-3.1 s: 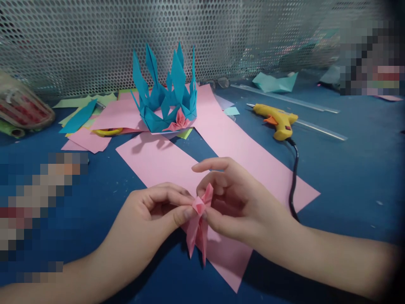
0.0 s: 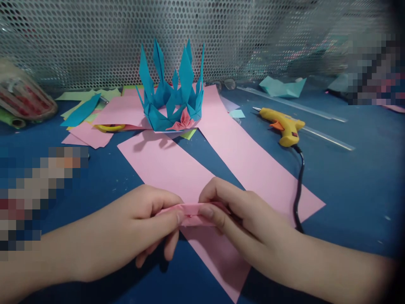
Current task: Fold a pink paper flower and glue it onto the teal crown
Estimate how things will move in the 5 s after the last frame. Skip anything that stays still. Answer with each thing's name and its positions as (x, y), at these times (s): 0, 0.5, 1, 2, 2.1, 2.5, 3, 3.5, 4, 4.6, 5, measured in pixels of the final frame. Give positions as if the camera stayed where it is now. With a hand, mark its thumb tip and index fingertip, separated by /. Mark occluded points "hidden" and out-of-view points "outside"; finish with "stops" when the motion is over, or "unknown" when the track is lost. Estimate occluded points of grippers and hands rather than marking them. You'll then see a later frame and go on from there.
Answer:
folded pink paper flower: (191, 214) (193, 222) (192, 218) (194, 219) (196, 208) (197, 203) (198, 201) (199, 214) (196, 210) (179, 195) (182, 194)
left hand: (190, 209)/(175, 248) (190, 227)/(157, 266) (192, 226)/(177, 269) (197, 229)/(178, 259) (199, 221)/(187, 239) (197, 214)/(196, 213) (195, 205)/(197, 204) (200, 221)/(197, 214) (201, 218)/(198, 214) (184, 188)/(165, 196) (186, 194)/(171, 203)
right hand: (200, 204)/(204, 220) (192, 219)/(222, 248) (199, 208)/(219, 242) (186, 226)/(201, 246) (190, 208)/(204, 233) (202, 194)/(221, 228) (197, 198)/(205, 209) (189, 224)/(200, 210) (188, 218)/(204, 206) (265, 126)/(288, 129) (233, 165)/(218, 153)

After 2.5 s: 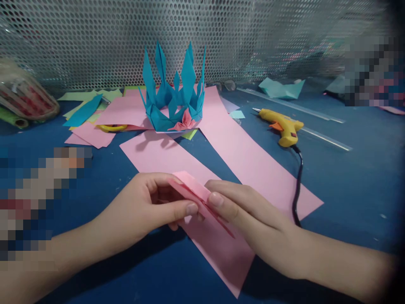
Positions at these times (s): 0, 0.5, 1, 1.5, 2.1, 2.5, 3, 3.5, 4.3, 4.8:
folded pink paper flower: (199, 200) (201, 199) (202, 211) (199, 207) (182, 193) (185, 192) (187, 198) (187, 193) (181, 184) (182, 183)
yellow hot glue gun: (283, 124) (283, 124) (283, 124) (283, 124) (283, 124) (283, 124) (283, 124) (268, 126) (253, 129) (245, 151)
left hand: (200, 211)/(199, 210) (197, 203)/(200, 202) (203, 217)/(200, 210) (203, 215)/(201, 211) (187, 187)/(168, 194) (189, 192)/(175, 201) (194, 195)/(177, 204) (193, 186)/(173, 199) (180, 178)/(186, 185) (189, 174)/(186, 188)
right hand: (205, 191)/(223, 224) (200, 195)/(207, 206) (194, 219)/(202, 207) (192, 214)/(206, 203) (264, 126)/(287, 129) (235, 163)/(220, 152) (214, 161)/(212, 169) unknown

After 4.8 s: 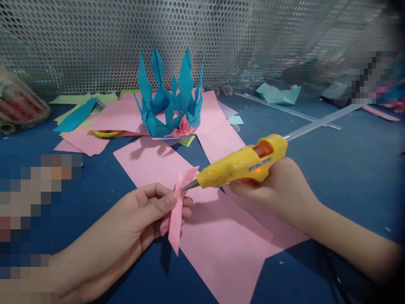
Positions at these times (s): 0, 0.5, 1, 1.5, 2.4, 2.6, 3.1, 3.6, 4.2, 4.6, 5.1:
yellow hot glue gun: (247, 164) (248, 165) (249, 164) (256, 155) (253, 160) (253, 167) (261, 154) (259, 158) (259, 157) (260, 155) (258, 167)
left hand: (187, 194)/(183, 205) (190, 195)/(182, 205) (186, 194)/(184, 204) (185, 191)/(184, 201) (184, 192)/(184, 202) (187, 191)/(182, 204) (182, 192)/(182, 202) (182, 190)/(184, 202) (186, 189)/(186, 204) (181, 190)/(183, 203) (179, 190)/(184, 201)
right hand: (236, 180)/(254, 189) (230, 181)/(254, 190) (231, 176)/(252, 190) (245, 173)/(260, 186) (239, 175)/(258, 187) (233, 177)/(253, 190) (246, 172)/(262, 183) (244, 170)/(255, 176) (244, 169)/(256, 176) (247, 170)/(260, 176) (235, 173)/(247, 176)

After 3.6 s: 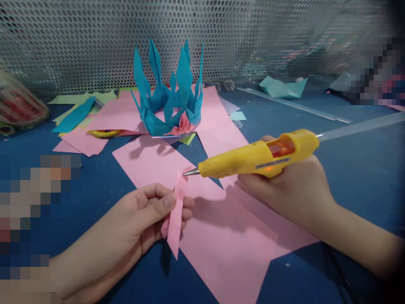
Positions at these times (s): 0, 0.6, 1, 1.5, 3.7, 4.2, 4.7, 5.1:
yellow hot glue gun: (263, 155) (264, 155) (264, 152) (262, 166) (273, 153) (274, 154) (277, 151) (278, 152)
right hand: (247, 168)/(259, 175) (247, 168)/(260, 174) (251, 168)/(264, 174) (238, 172)/(250, 175) (251, 164)/(265, 171) (251, 165)/(264, 169) (253, 161)/(266, 165) (252, 162)/(267, 166)

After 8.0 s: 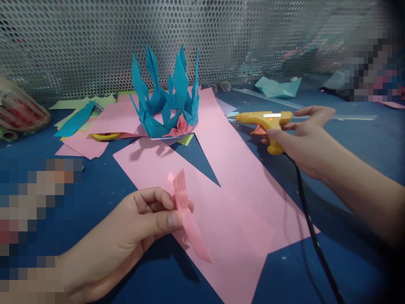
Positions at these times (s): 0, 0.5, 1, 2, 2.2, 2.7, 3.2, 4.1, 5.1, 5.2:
folded pink paper flower: (185, 212) (184, 209) (185, 208) (191, 211) (190, 210) (193, 217) (193, 218) (197, 227) stops
left hand: (202, 212)/(186, 206) (200, 207)/(187, 203) (202, 205)/(186, 202) (203, 215)/(191, 209) (202, 207)/(192, 209) (196, 228)/(185, 222) (188, 213)/(188, 225) (187, 217)/(194, 229) (185, 221)/(190, 231) (182, 220)/(192, 229)

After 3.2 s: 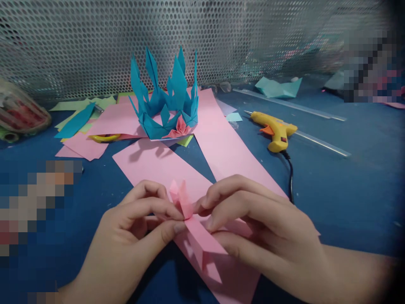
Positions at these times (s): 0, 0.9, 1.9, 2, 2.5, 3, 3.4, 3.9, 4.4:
folded pink paper flower: (190, 221) (194, 230) (195, 231) (195, 230) (196, 234) (195, 236) (197, 239) stops
left hand: (186, 216)/(185, 228) (185, 220)/(192, 232) (183, 224)/(188, 234) (180, 223)/(190, 232) (177, 223)/(187, 238) (178, 227)/(194, 230) (194, 236)/(195, 239) (192, 243)/(199, 254) (192, 234)/(199, 246)
right hand: (204, 233)/(206, 233) (199, 231)/(193, 223) (202, 229)/(196, 230) (203, 229)/(197, 230) (204, 233)/(194, 231) (206, 236)/(195, 237) (204, 241)/(197, 243) (207, 255)/(202, 258) (209, 251)/(202, 254)

